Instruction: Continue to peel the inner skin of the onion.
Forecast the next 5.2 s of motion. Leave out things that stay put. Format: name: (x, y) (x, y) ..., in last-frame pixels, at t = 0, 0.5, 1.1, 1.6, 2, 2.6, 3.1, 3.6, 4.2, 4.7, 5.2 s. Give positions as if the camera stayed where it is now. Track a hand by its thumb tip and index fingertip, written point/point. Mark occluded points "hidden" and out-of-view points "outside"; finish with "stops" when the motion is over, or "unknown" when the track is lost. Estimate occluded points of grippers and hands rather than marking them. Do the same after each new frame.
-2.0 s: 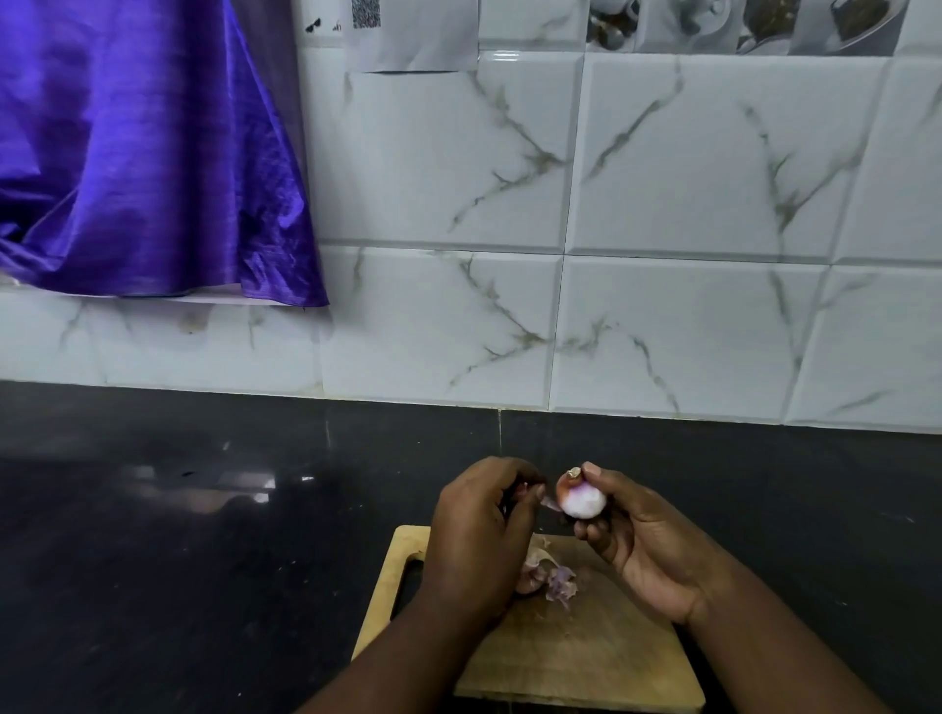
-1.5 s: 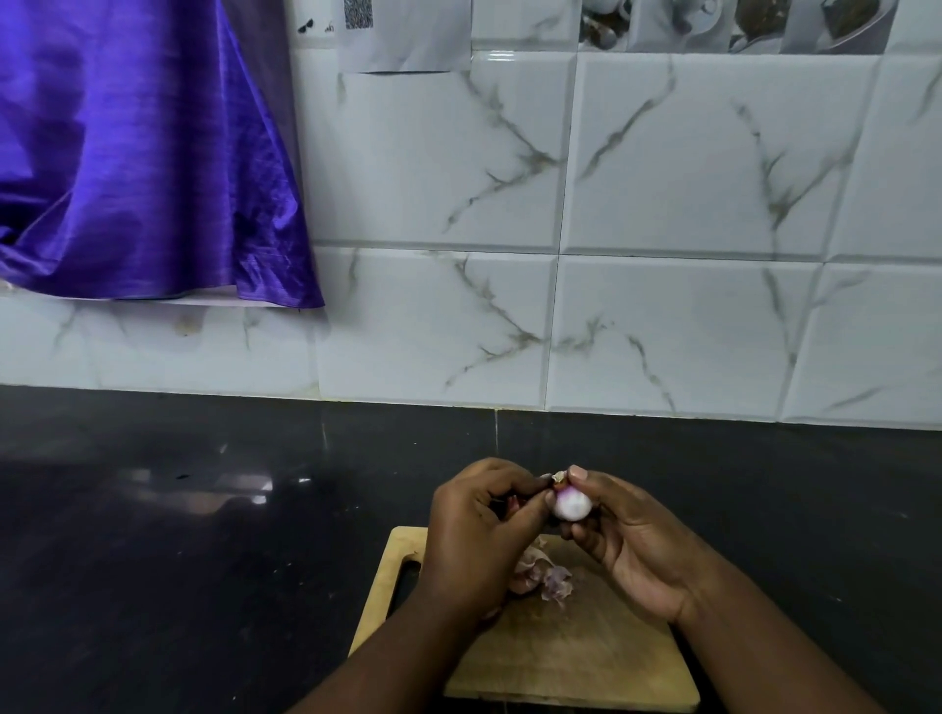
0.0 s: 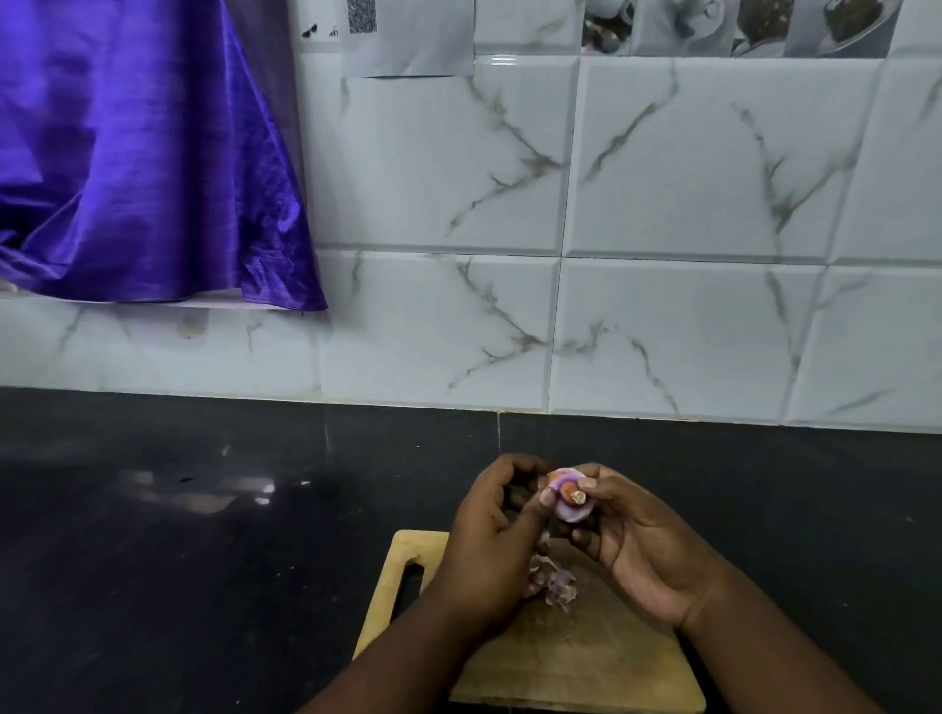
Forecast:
small white and purple onion: (570, 495) (557, 517) (560, 502) (554, 509) (573, 497) (551, 493) (558, 498) (560, 487) (556, 492) (566, 484) (566, 505)
left hand: (549, 489)/(558, 472) (513, 483)/(523, 489) (529, 482)/(530, 529) (523, 480)/(528, 498) (488, 490)/(490, 502) (540, 487)/(542, 471) (542, 494)/(545, 485) (507, 495)/(509, 519) (549, 498)/(550, 475) (497, 489)/(511, 502) (542, 497)/(553, 476)
right hand: (578, 484)/(547, 477) (578, 520)/(542, 497) (571, 501)/(550, 490) (565, 510)/(544, 496) (591, 504)/(564, 480) (554, 513)/(549, 469) (554, 519)/(552, 473) (571, 512)/(562, 451) (560, 513)/(554, 465) (576, 510)/(564, 462) (556, 516)/(550, 471)

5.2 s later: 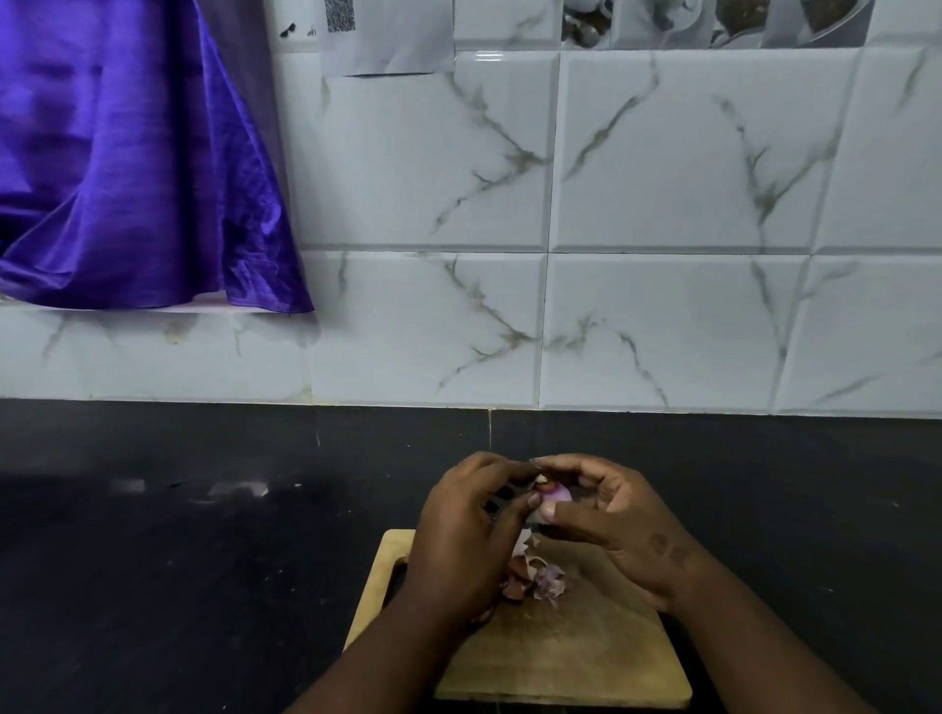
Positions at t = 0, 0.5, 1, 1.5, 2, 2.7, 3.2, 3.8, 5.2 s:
small white and purple onion: (552, 499) (547, 476) (545, 476) (541, 478) (555, 459) (547, 475) (550, 486) (550, 498) (534, 491)
left hand: (528, 492)/(539, 471) (519, 495)/(521, 492) (509, 482)/(524, 486) (520, 477)/(521, 495) (506, 484)/(512, 517) (520, 518)/(516, 518) (536, 490)/(534, 464) (525, 508)/(530, 506) (498, 482)/(510, 488)
right hand: (542, 511)/(536, 466) (556, 486)/(551, 452) (563, 486)/(545, 450) (558, 488)/(536, 451) (573, 464)/(545, 434) (564, 476)/(543, 442) (546, 503)/(542, 462) (542, 529)/(539, 472) (521, 521)/(523, 470)

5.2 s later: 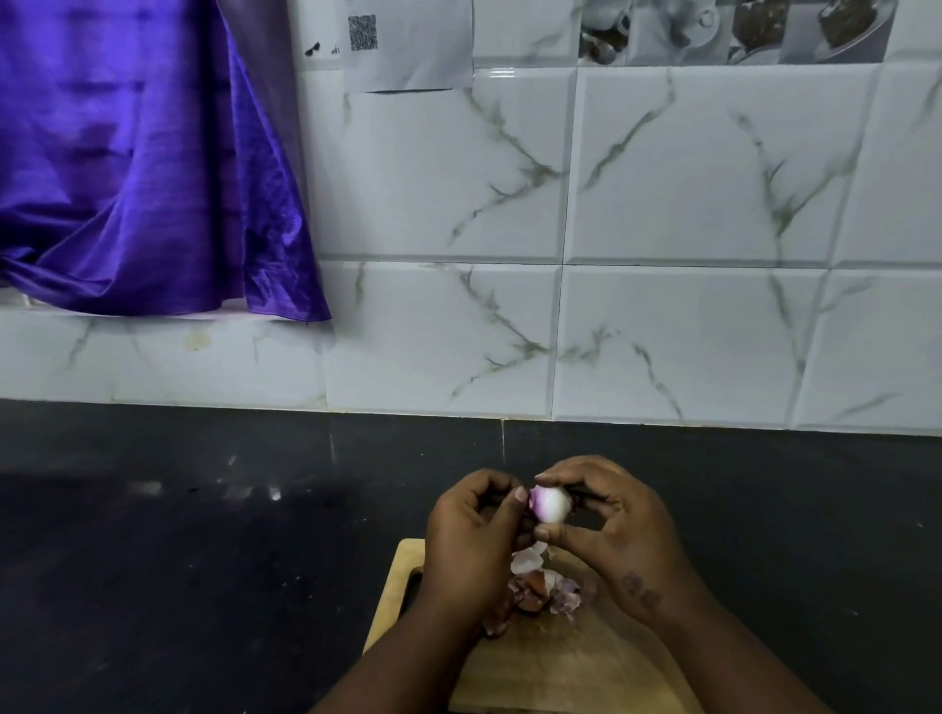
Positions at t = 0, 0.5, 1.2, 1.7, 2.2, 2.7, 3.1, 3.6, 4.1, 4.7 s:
left hand: (514, 493)/(527, 500) (526, 497)/(543, 485) (522, 496)/(535, 489) (535, 500)/(543, 489) (516, 492)/(530, 496) (518, 503)/(535, 499) (513, 492)/(526, 492) (530, 502)/(542, 498) (521, 505)/(528, 519) (529, 489)/(538, 504)
right hand: (537, 534)/(541, 482) (553, 510)/(552, 475) (546, 529)/(553, 480) (555, 523)/(554, 483) (554, 522)/(557, 478) (554, 516)/(547, 480) (544, 532)/(544, 480) (555, 532)/(552, 482) (550, 540)/(546, 489) (560, 523)/(561, 471)

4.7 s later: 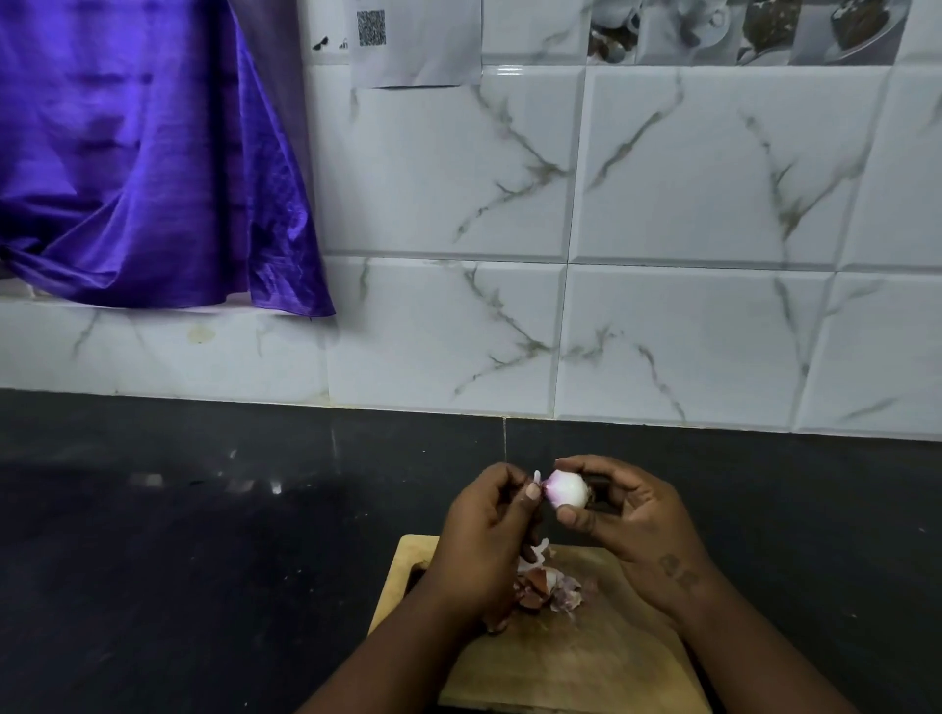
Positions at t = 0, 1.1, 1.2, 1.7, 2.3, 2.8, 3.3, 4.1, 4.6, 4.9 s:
small white and purple onion: (567, 492) (567, 493) (566, 496) (566, 495) (565, 502) (561, 499) (565, 496) (552, 498) (616, 464) (581, 485)
left hand: (532, 487)/(541, 502) (558, 500)/(539, 541) (550, 501)/(531, 540) (544, 510)/(542, 529) (538, 524)/(543, 510) (527, 495)/(540, 505) (538, 496)/(551, 475) (538, 506)/(528, 534) (568, 528)/(574, 566) (562, 511)/(552, 538)
right hand: (563, 522)/(564, 470) (573, 502)/(559, 467) (569, 503)/(556, 467) (568, 502)/(557, 465) (563, 507)/(554, 482) (564, 512)/(553, 472) (565, 507)/(555, 466) (544, 507)/(538, 472) (602, 477)/(603, 445) (586, 485)/(571, 460)

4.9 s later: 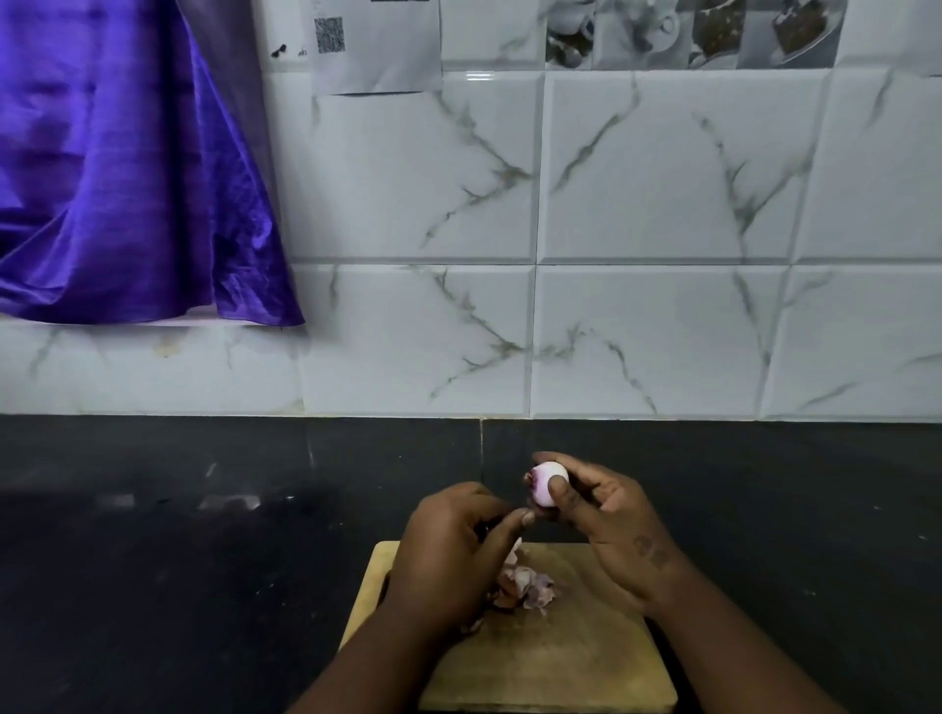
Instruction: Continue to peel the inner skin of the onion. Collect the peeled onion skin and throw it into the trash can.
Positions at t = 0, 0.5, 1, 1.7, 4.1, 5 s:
small white and purple onion: (549, 483) (538, 492) (517, 496) (524, 487) (511, 545) outside
pile of onion skins: (520, 584) (520, 584) (520, 584) (520, 584) (490, 591) outside
left hand: (530, 509)/(522, 537) (520, 510)/(518, 494) (492, 494)/(497, 486) (498, 495)/(510, 488) (446, 532)/(499, 536) outside
right hand: (554, 482)/(540, 458) (538, 495)/(528, 464) (510, 516)/(508, 477) (520, 497)/(516, 463) (534, 508)/(478, 542) outside

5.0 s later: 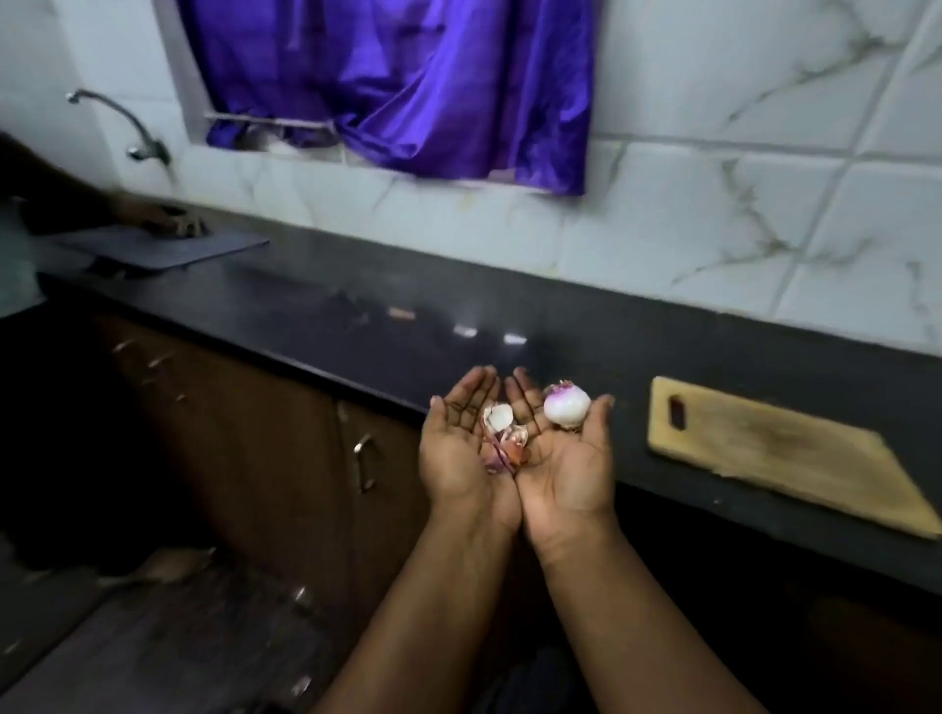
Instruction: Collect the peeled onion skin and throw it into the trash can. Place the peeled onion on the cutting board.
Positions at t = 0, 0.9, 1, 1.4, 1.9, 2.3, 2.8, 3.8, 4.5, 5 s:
small white and purple onion: (567, 405) (254, 690) (245, 694) (215, 696) (501, 485) (891, 404) (768, 387) (189, 699) (323, 584) (691, 406)
pile of onion skins: (503, 437) outside outside outside outside outside outside outside outside hidden
left hand: (444, 403)/(492, 378) outside outside outside (482, 506)/(474, 482) (732, 354)/(763, 378) (740, 342)/(805, 391) outside (305, 589)/(320, 579) (657, 401)/(676, 394)
right hand: (603, 395)/(518, 383) (270, 654)/(225, 697) (261, 657)/(216, 713) (216, 642)/(219, 692) (502, 464)/(489, 486) (929, 374)/(861, 395) (800, 352)/(734, 382) (199, 646)/(170, 711) (302, 569)/(312, 589) (686, 426)/(704, 390)

